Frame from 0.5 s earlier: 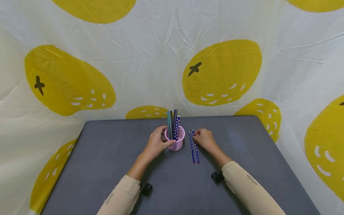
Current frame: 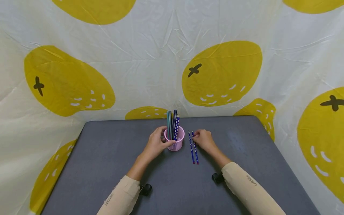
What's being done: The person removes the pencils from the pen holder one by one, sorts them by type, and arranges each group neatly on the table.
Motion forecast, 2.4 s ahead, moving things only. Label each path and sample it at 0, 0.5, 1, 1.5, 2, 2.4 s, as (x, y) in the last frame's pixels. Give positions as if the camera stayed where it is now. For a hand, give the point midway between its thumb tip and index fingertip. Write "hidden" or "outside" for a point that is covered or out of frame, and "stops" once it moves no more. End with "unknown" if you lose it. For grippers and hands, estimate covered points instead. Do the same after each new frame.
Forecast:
right hand: (198, 138) (198, 138) (195, 131) (185, 123) (182, 122) (182, 121)

